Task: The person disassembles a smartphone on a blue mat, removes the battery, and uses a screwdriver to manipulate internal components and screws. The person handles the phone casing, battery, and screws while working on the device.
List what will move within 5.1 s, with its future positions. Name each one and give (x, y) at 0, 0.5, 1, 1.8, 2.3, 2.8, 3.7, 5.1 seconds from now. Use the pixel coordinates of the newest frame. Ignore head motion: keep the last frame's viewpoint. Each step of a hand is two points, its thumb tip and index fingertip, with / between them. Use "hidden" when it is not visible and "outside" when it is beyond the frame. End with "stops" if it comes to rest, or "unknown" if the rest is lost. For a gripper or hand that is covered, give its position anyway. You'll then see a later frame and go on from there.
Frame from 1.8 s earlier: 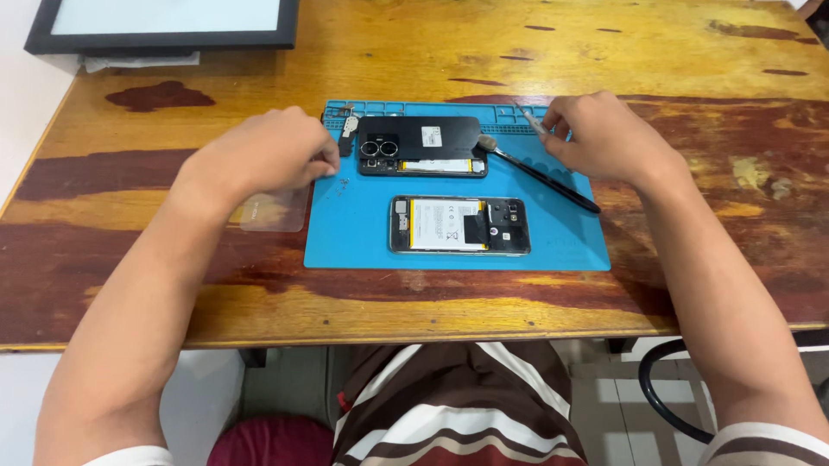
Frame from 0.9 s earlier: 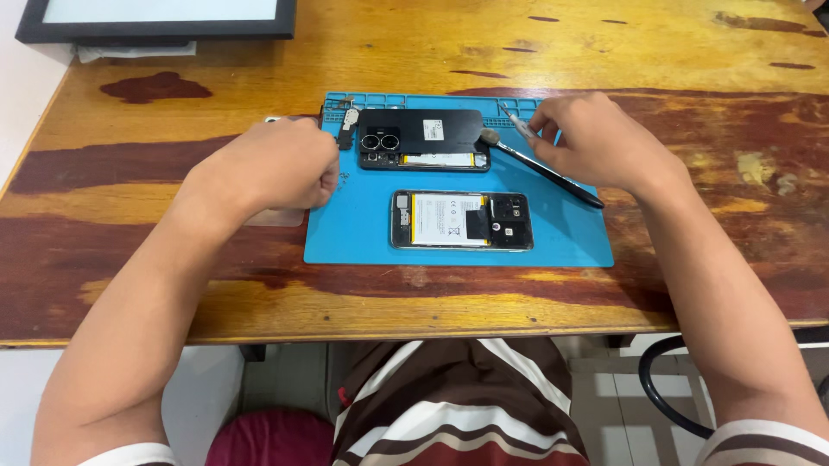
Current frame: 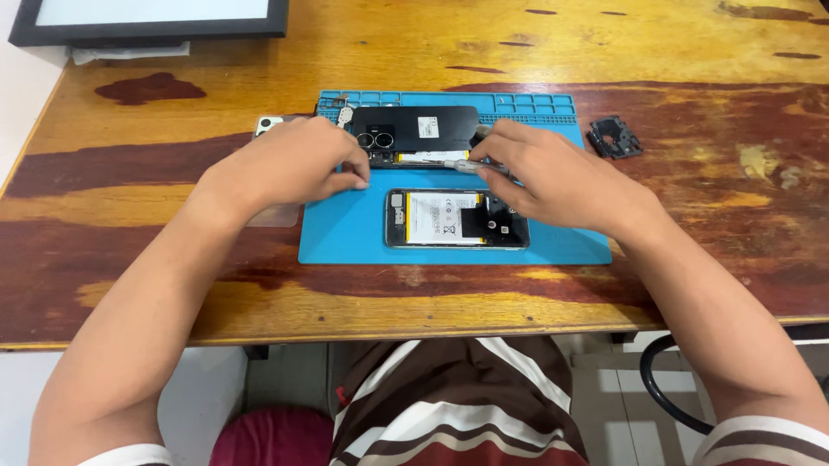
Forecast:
gray precision screwdriver: (471, 167) (473, 165) (468, 159) (477, 172) (482, 164) (481, 153) (493, 146) (497, 142)
left hand: (358, 187)/(362, 179) (365, 192)/(366, 184) (379, 177)/(360, 175) (379, 182)/(380, 182) (393, 121)/(380, 135) (416, 141)/(412, 167) (424, 141)/(418, 171) (424, 147)/(419, 176)
right hand: (481, 178)/(478, 157) (480, 176)/(476, 156) (478, 163)/(474, 148) (468, 185)/(468, 165) (469, 176)/(469, 153) (476, 165)/(514, 127) (490, 157)/(530, 125) (497, 153)/(541, 124)

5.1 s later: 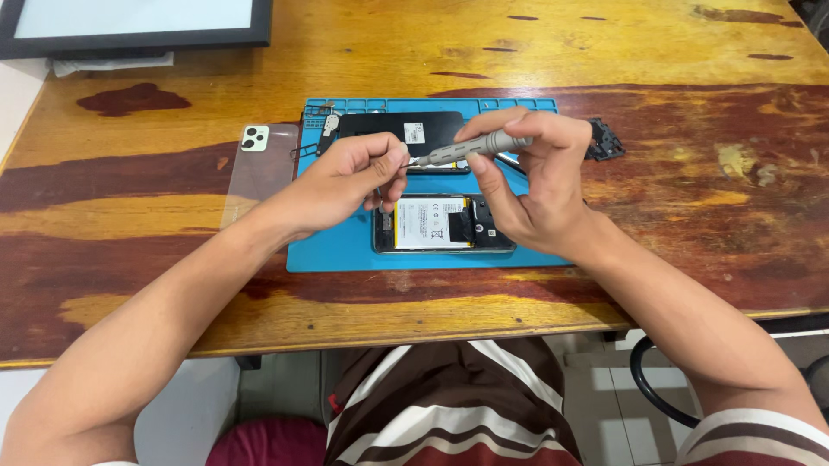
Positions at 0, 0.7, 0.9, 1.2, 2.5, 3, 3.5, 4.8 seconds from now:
gray precision screwdriver: (471, 148) (473, 147) (469, 149) (469, 150) (476, 142) (467, 147) (415, 198) (390, 217)
left hand: (403, 153)/(399, 182) (403, 152)/(398, 181) (403, 153)/(399, 183) (403, 154)/(400, 184) (404, 161)/(401, 184) (411, 187)/(412, 199) (368, 269)/(385, 251) (358, 262)/(368, 245)
right hand: (473, 158)/(513, 130) (472, 157)/(513, 126) (469, 159)/(507, 131) (468, 159)/(506, 132) (472, 156)/(525, 122) (465, 160)/(512, 118) (418, 216)/(438, 177) (396, 236)/(403, 205)

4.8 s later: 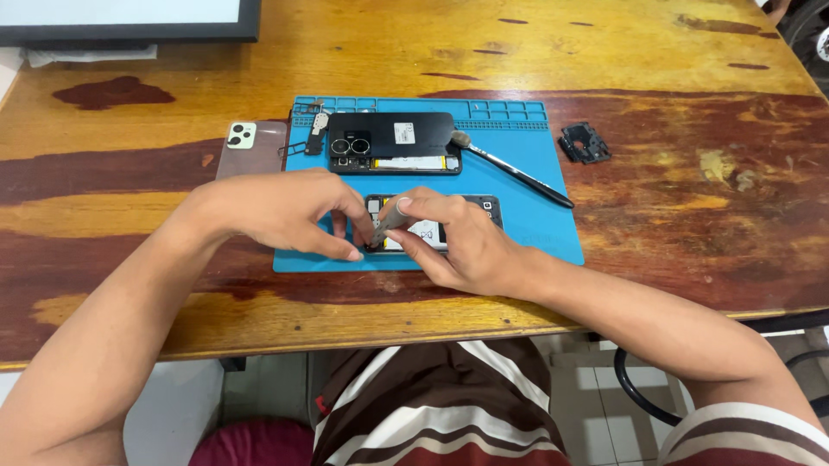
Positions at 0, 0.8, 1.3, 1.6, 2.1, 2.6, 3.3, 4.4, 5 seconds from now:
gray precision screwdriver: (390, 219) (374, 220) (379, 232) (383, 231) (384, 223) (394, 212) (397, 214) stops
left hand: (356, 264)/(366, 247) (348, 237)/(369, 232) (299, 166)/(302, 162) (295, 182)/(297, 176) (307, 180)/(312, 177) (297, 179)/(297, 179) (313, 176)/(303, 179) (326, 207)/(330, 202) (343, 184)/(341, 175)
right hand: (395, 238)/(404, 207) (389, 242)/(383, 209) (396, 246)/(389, 225) (393, 234)/(408, 228) (394, 234)/(401, 211) (400, 224)/(411, 190) (405, 223)/(416, 190) (408, 225)/(419, 190) (409, 221)/(417, 183)

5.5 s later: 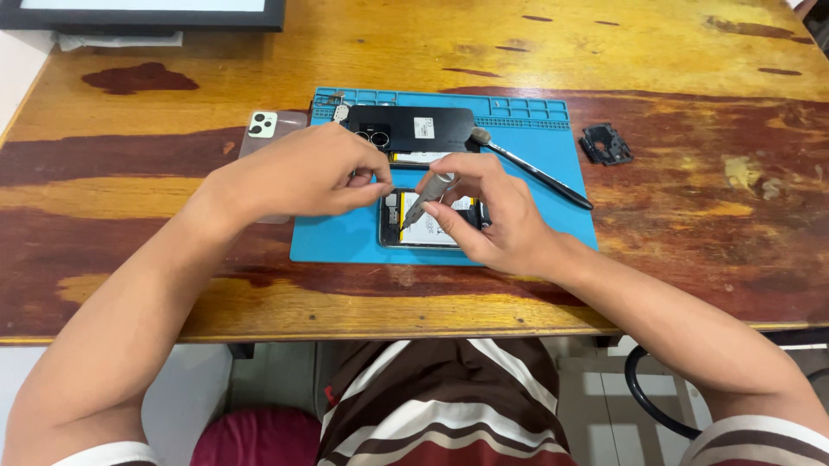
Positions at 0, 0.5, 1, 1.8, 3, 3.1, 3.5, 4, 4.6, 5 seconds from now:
gray precision screwdriver: (426, 198) (427, 199) (429, 196) (449, 162) (447, 170) (447, 172) (443, 172) (444, 170) (424, 174) (421, 168)
left hand: (380, 194)/(382, 187) (367, 226)/(372, 228) (386, 206)/(376, 201) (386, 188)/(387, 184) (389, 194)/(395, 178) (385, 193)/(390, 180) (383, 193)/(387, 182) (385, 195)/(390, 184) (379, 196)/(382, 185) (381, 182)/(388, 179)
right hand: (430, 210)/(436, 165) (430, 210)/(434, 170) (430, 207)/(437, 164) (451, 170)/(475, 129) (449, 183)/(469, 145) (449, 183)/(470, 147) (444, 184)/(463, 149) (444, 182)/(461, 147) (428, 185)/(437, 153) (426, 178)/(433, 144)

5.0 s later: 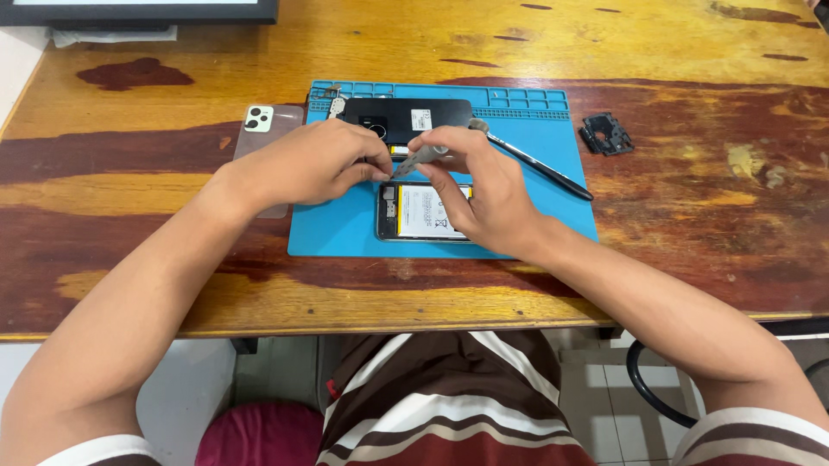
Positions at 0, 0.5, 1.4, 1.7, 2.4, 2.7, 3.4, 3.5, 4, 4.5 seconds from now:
gray precision screwdriver: (416, 159) (414, 160) (387, 156) (382, 160) (413, 144) (415, 137) (437, 122) (461, 104) (461, 107) (402, 137)
left hand: (377, 175)/(385, 172) (376, 180)/(383, 176) (390, 245)/(389, 188) (384, 241)/(364, 195) (358, 172)/(356, 150) (323, 161)/(327, 146) (330, 161)/(315, 165) (338, 138)/(324, 145) (376, 142)/(381, 137) (354, 89)/(345, 83)
right hand: (422, 170)/(427, 135) (418, 171)/(420, 138) (398, 159)/(376, 130) (389, 168)/(367, 141) (402, 164)/(405, 113) (411, 155)/(414, 108) (425, 125)/(441, 79) (452, 105)/(476, 57) (452, 114)/(468, 69) (395, 143)/(395, 100)

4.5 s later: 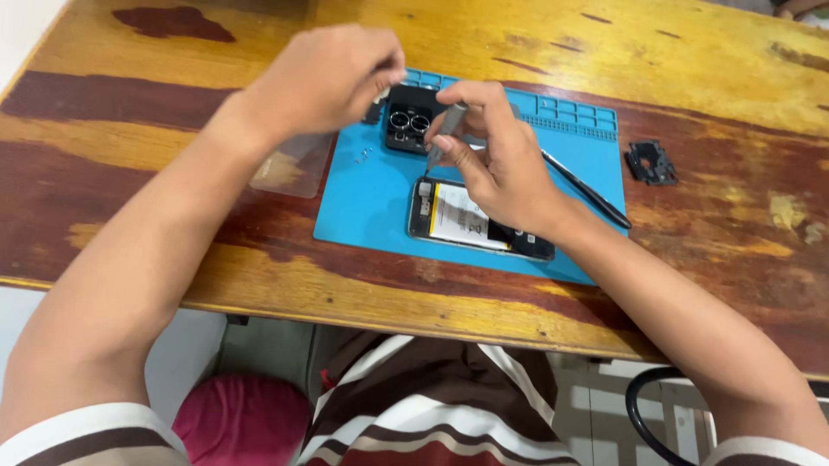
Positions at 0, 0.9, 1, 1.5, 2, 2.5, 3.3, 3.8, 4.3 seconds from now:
gray precision screwdriver: (444, 135) (438, 132) (440, 139) (429, 136) (445, 128) (439, 130) (444, 140) (448, 154) (448, 145)
left hand: (398, 78)/(389, 70) (404, 89)/(391, 78) (401, 89)/(391, 76) (398, 90)/(386, 83) (400, 98)/(388, 85) (381, 119)/(381, 105) (392, 125)/(387, 111) (411, 103)/(393, 89) (425, 80)/(413, 85)
right hand: (435, 139)/(444, 96) (427, 148)/(430, 99) (417, 154)/(433, 106) (427, 156)/(420, 111) (430, 142)/(438, 92) (433, 152)/(434, 92) (450, 132)/(436, 106) (420, 168)/(432, 146) (422, 160)/(437, 131)

